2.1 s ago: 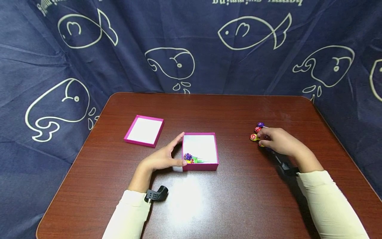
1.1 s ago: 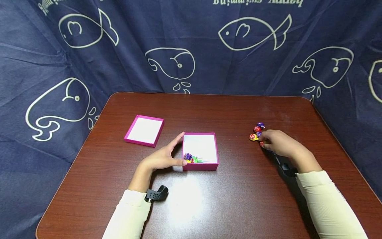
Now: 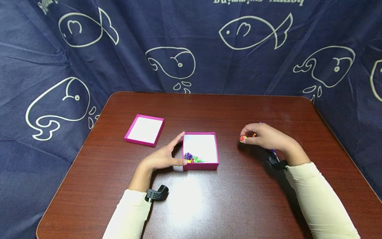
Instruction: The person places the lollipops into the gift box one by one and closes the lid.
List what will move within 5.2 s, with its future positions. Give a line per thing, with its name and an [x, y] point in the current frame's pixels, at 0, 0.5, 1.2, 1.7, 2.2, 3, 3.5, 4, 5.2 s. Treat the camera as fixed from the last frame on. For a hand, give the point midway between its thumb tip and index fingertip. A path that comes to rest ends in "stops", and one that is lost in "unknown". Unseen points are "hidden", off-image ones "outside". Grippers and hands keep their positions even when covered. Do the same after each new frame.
yellow and red lollipop: [243, 139] [233, 137] [215, 134] [200, 138] [194, 143] [193, 150] [193, 152] stops
right hand: [246, 141] [236, 139] [217, 136] [203, 139] [197, 144] [197, 152] [198, 153] [197, 152] [234, 138]

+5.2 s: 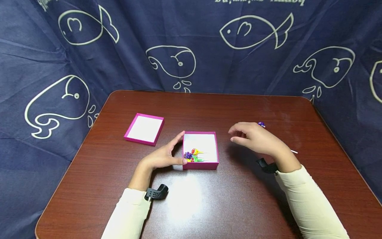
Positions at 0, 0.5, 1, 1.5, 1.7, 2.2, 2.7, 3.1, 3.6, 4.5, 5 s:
purple lollipop: [271, 148] [271, 148] [271, 148] [271, 148] [270, 149] [269, 150] [266, 148] [261, 147] [251, 147] [230, 140] [218, 135]
right hand: [234, 138] [253, 139] [269, 143] [274, 149] [274, 150] [272, 151] [270, 150] [265, 149] [254, 149] [233, 142] [220, 138]

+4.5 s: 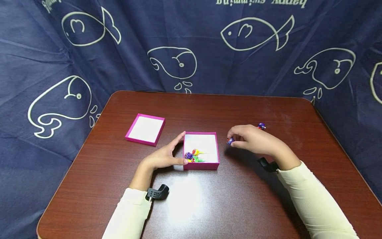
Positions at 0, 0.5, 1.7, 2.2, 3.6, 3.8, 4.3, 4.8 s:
purple lollipop: [230, 141] [219, 136] [193, 142] [191, 144] [189, 148] stops
right hand: [234, 143] [221, 139] [197, 144] [195, 147] [193, 149] [193, 148] [195, 147] [203, 141]

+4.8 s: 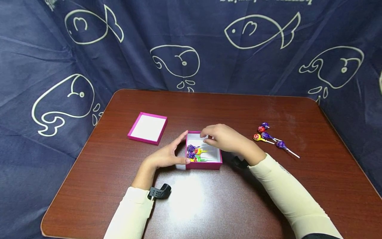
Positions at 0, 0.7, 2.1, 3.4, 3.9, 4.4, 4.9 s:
purple lollipop: [281, 145] hidden [279, 144] [273, 145] [261, 144] [247, 142] [230, 139]
right hand: [206, 140] [243, 135] [284, 145] [276, 147] [264, 146] [251, 144] [234, 140]

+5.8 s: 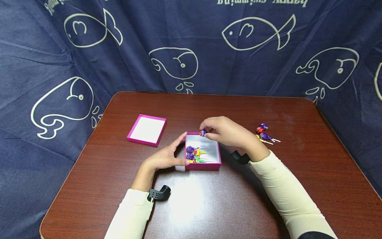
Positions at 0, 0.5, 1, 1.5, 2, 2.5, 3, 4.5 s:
purple lollipop: [203, 133] [199, 136] [196, 140] [195, 144] [196, 145] [195, 145] [196, 144] [191, 143]
right hand: [207, 134] [202, 138] [200, 142] [201, 146] [201, 147] [200, 146] [202, 147] [197, 149]

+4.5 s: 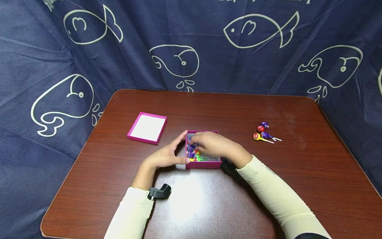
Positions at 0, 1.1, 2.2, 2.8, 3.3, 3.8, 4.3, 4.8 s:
right hand: [198, 147] [204, 152] [215, 137] [243, 134] [256, 138] stops

